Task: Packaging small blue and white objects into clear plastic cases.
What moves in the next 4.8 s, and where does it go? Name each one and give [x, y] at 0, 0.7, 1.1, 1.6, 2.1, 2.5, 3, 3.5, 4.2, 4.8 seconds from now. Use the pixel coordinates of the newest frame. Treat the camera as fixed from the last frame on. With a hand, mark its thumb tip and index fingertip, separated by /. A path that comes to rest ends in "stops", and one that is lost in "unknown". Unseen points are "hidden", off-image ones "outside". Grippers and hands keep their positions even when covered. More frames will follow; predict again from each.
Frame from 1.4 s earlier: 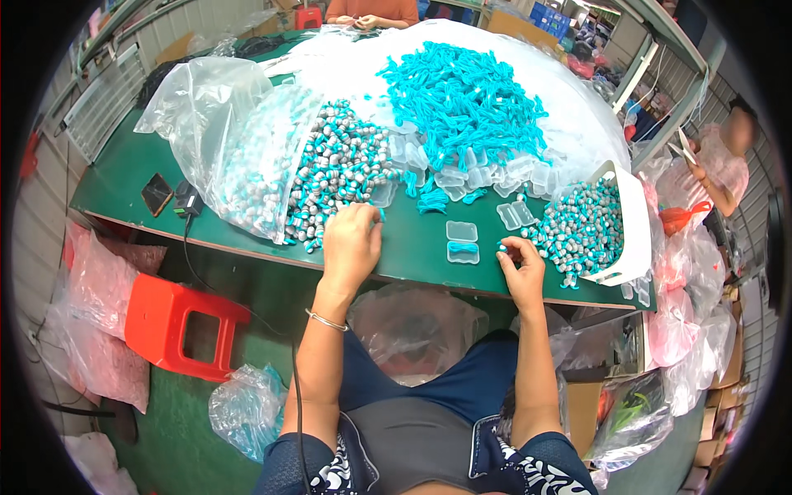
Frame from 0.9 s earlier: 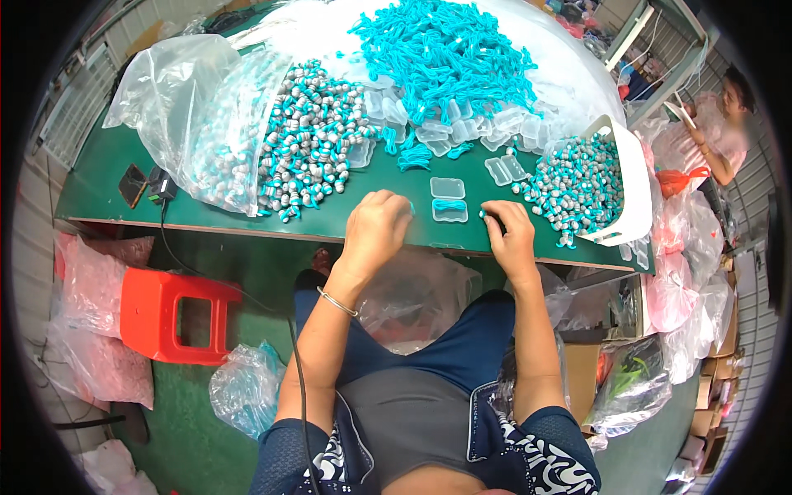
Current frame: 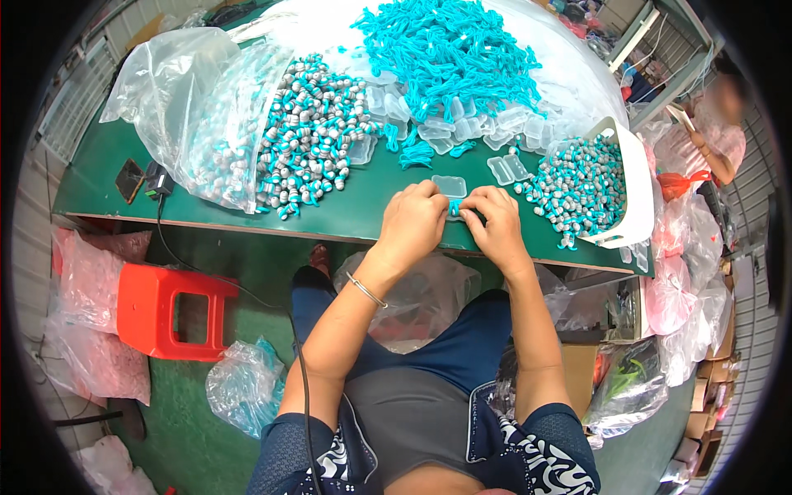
clear plastic hinged case: [450, 197] [449, 201] [450, 203] [456, 219] [463, 260] hidden hidden hidden hidden hidden
clear plastic hinged case: [507, 168] [507, 168] [507, 168] [507, 168] [507, 168] [507, 168] [507, 168] [484, 171] [454, 189] [450, 194]
left hand: [443, 211]/[442, 208] [444, 223]/[441, 203] [442, 227]/[440, 196] [446, 225]/[443, 209] [452, 273]/[447, 255] [415, 326]/[405, 321] [430, 331]/[432, 322] [437, 314]/[439, 310] [348, 185]/[341, 169] [396, 197]/[393, 187]
right hand: [463, 214]/[465, 208] [470, 208]/[469, 198] [460, 192]/[459, 177] [458, 226]/[458, 210] [490, 186]/[497, 171] [489, 181]/[486, 164] [486, 186]/[484, 167] [483, 191]/[479, 177] [468, 215]/[461, 206] [466, 224]/[455, 215]

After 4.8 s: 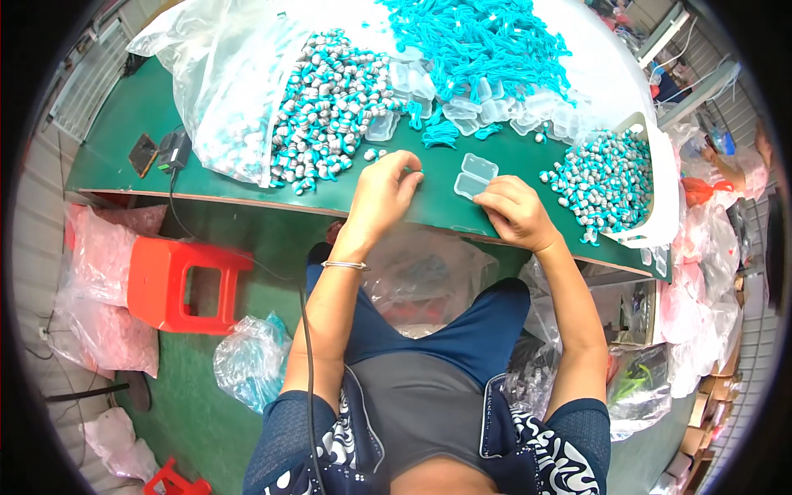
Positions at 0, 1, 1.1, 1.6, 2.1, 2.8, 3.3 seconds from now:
small blue cord bundle: [488, 131] [488, 131] [488, 131] [484, 135] [489, 154] [468, 180] hidden
left hand: [418, 176]/[416, 165] [429, 190]/[433, 182] [430, 191]/[434, 183] [430, 198]/[434, 188] [431, 199]/[435, 188] [436, 198]/[445, 179] [443, 201]/[460, 182]
right hand: [489, 209]/[479, 199] [540, 181]/[538, 173] [536, 175]/[535, 166] [495, 139]/[491, 130] [503, 166]/[501, 159] [480, 188]/[479, 177] [474, 191]/[476, 180]

